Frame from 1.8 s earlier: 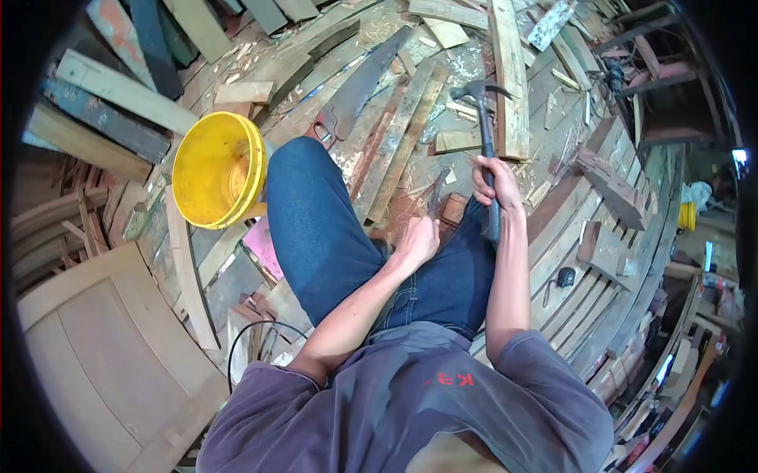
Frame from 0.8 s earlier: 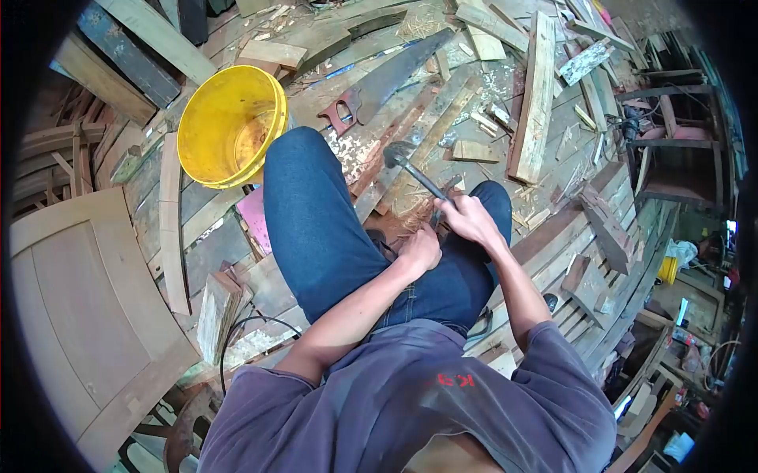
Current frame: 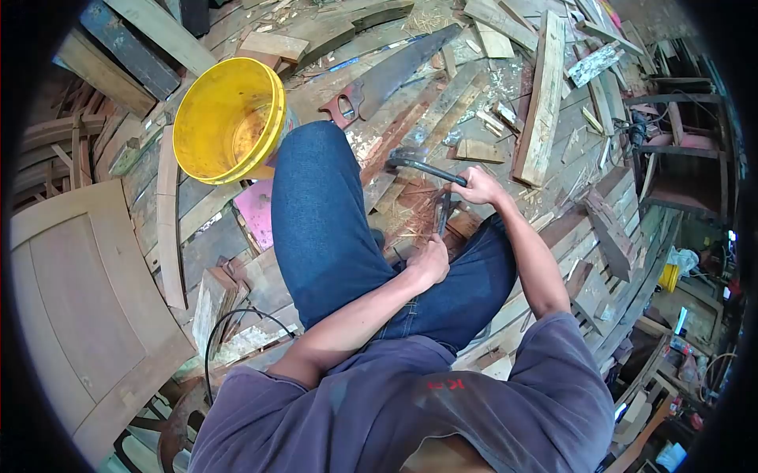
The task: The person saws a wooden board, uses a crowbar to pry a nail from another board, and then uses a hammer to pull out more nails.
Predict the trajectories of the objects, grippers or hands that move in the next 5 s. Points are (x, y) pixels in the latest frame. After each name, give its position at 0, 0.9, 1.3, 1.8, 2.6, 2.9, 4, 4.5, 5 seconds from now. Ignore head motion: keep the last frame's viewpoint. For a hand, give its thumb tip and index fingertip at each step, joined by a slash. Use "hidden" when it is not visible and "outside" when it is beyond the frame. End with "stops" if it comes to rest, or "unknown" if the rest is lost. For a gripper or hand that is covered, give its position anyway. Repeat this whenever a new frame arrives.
claw hammer with black handle: (438, 173) (435, 177) (453, 162) (451, 160) (444, 181) (458, 159) (579, 242) (587, 271) (558, 240)
metal crowbar: (442, 222) (442, 223) (442, 224) (442, 224) (442, 223) (442, 224) (465, 191) (453, 179) (438, 145)
left hand: (437, 256)/(431, 244) (437, 257)/(430, 241) (438, 255)/(432, 244) (438, 258)/(431, 242) (438, 256)/(431, 240) (438, 255)/(430, 241) (473, 200)/(454, 204) (455, 185)/(445, 185) (443, 145)/(436, 140)
right hand: (453, 188)/(457, 190) (447, 188)/(463, 191) (452, 182)/(465, 187) (458, 186)/(468, 188) (463, 189)/(470, 188) (469, 182)/(473, 182) (561, 241)/(552, 256) (569, 275)/(561, 290) (542, 252)/(539, 269)

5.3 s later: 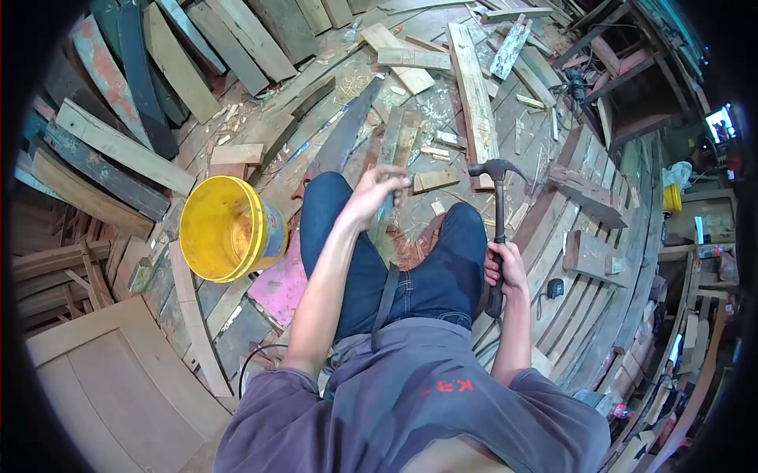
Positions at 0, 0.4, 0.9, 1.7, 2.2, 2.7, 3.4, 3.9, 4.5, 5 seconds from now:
claw hammer with black handle: (500, 225) (513, 232) (520, 232) (516, 238) (514, 239) (487, 223) (460, 212) (429, 206) (418, 187) (442, 189)
metal crowbar: (386, 203) (375, 154) (371, 147) (366, 145) (371, 139) (385, 127) (390, 113) (366, 122) stops
left hand: (405, 184)/(407, 173) (396, 133)/(386, 133) (373, 112)/(374, 139) (383, 107)/(389, 131) (390, 101)/(387, 129) (411, 102)/(397, 121) (407, 70)/(401, 93) (360, 77)/(361, 105) (373, 87)/(371, 114) (389, 101)/(387, 123)
right hand: (490, 243)/(495, 255) (502, 245)/(503, 256) (509, 245)/(510, 256) (505, 251)/(508, 263) (502, 253)/(507, 266) (479, 238)/(483, 258) (465, 223)/(467, 223) (442, 211)/(448, 208) (430, 191)/(436, 186) (454, 196)/(460, 190)

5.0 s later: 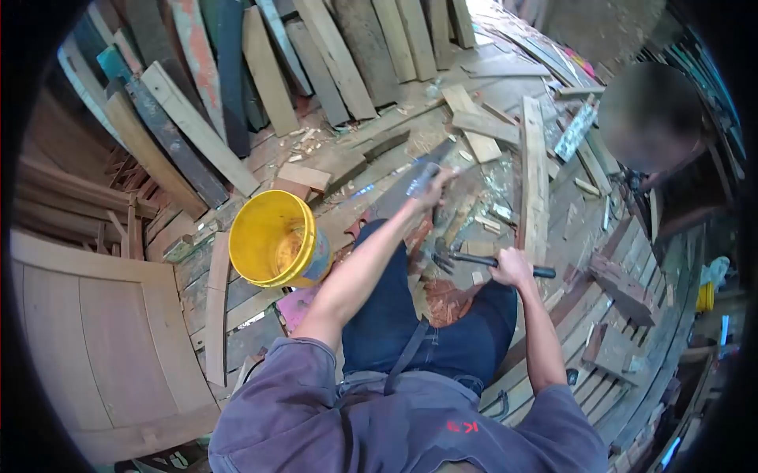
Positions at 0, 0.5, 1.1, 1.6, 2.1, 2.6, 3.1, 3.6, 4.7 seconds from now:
claw hammer with black handle: (484, 260) (488, 273) (474, 250) (472, 258) (485, 262) (484, 239) (477, 255) (472, 261) (478, 246)
metal crowbar: (431, 186) (433, 192) (460, 189) (462, 191) (438, 204) (447, 195) (451, 197) (454, 203) (445, 201)
left hand: (453, 168)/(448, 188) (449, 167)/(441, 192) (486, 165)/(469, 181) (487, 169)/(467, 186) (460, 177)/(448, 199) (469, 166)/(458, 187) (472, 169)/(460, 189) (476, 175)/(462, 196) (471, 175)/(458, 198)
right hand: (493, 269)/(500, 265) (497, 281)/(502, 278) (485, 252)/(491, 249) (488, 264)/(493, 259) (498, 267)/(503, 263) (495, 244)/(497, 243) (490, 251)/(494, 252) (482, 255)/(486, 257) (484, 250)/(487, 252)

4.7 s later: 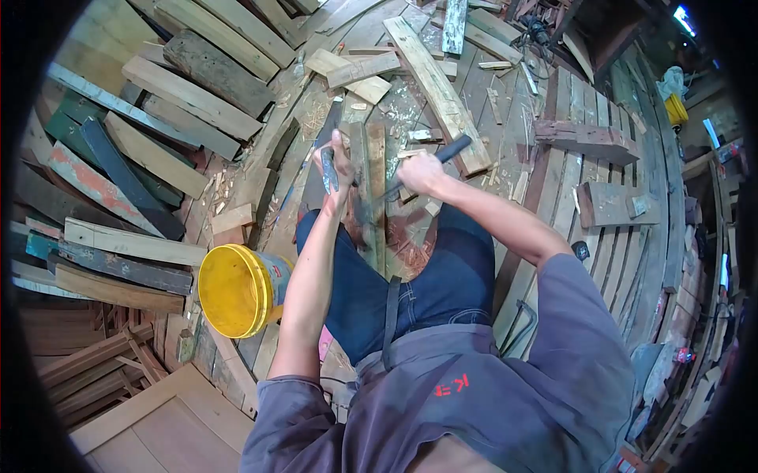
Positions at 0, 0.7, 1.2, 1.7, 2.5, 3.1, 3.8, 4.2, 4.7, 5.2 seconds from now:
claw hammer with black handle: (400, 186) (396, 186) (406, 205) (402, 181) (392, 112) (369, 98) (373, 103) (381, 121) (433, 182) (432, 199)
metal crowbar: (332, 170) (328, 161) (329, 164) (325, 163) (324, 175) (329, 183) (317, 191) (312, 185) (315, 199) (314, 204)
left hand: (338, 132)/(345, 158) (328, 126)/(341, 151) (330, 127)/(339, 153) (327, 127)/(334, 154) (322, 137)/(332, 158) (330, 146)/(335, 172) (318, 152)/(327, 177) (309, 153)/(321, 179) (318, 162)/(323, 186) (326, 169)/(328, 196)
right hand: (408, 186)/(413, 186) (406, 183)/(411, 182) (408, 196)/(414, 194) (410, 173)/(414, 174) (391, 119)/(401, 122) (367, 99)/(377, 109) (373, 112)/(381, 123) (376, 123)/(389, 130) (429, 194)/(431, 198) (420, 222)/(427, 228)

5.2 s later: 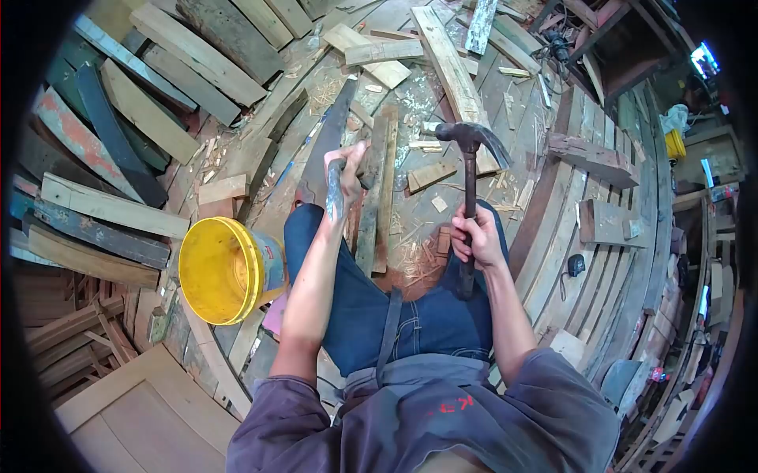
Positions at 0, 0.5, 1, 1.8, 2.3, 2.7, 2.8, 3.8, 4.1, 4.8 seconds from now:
claw hammer with black handle: (470, 193) (470, 205) (478, 221) (448, 291) (453, 295) (465, 318) (453, 308) (439, 299) (450, 322) (449, 283)
metal crowbar: (340, 180) (358, 208) (376, 206) (387, 223) (382, 222) (381, 223) (381, 223) (378, 221) (381, 221) (375, 220)
left hand: (362, 142)/(357, 173) (381, 175)/(367, 193) (394, 173)/(390, 188) (404, 201)/(384, 211) (401, 201)/(380, 211) (400, 203)/(381, 211) (400, 202)/(381, 211) (396, 200)/(375, 210) stops
right hand: (455, 216)/(460, 222) (475, 214)/(484, 213) (473, 237)/(483, 243) (453, 309)/(476, 300) (455, 309)/(476, 293) (453, 318)/(477, 300) (448, 314)/(471, 296) (438, 311)/(462, 293) (450, 330)/(470, 303) (454, 300)/(476, 291)

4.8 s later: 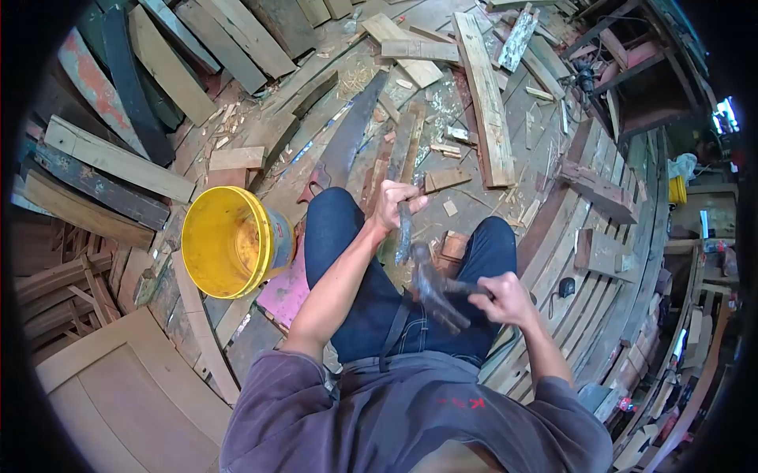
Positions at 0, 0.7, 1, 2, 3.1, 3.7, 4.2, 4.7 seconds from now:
claw hammer with black handle: (464, 287) (457, 302) (461, 305) (502, 271) (506, 271) (494, 241) (515, 235) (520, 241)
metal crowbar: (404, 218) (408, 217) (408, 215) (398, 233) (397, 231) (400, 228) (411, 215) (420, 232)
left hand: (429, 200)/(405, 205) (430, 200)/(406, 204) (429, 196)/(407, 200) (418, 229)/(408, 229) (408, 233)/(403, 253) (405, 237)/(399, 247) (415, 222)/(414, 226) (428, 238)/(427, 237)
right hand: (468, 304)/(487, 299) (464, 317)/(489, 305) (468, 315)/(486, 305) (498, 289)/(504, 300) (501, 292)/(505, 308) (495, 256)/(503, 266) (514, 254)/(521, 273) (523, 261)/(532, 276)

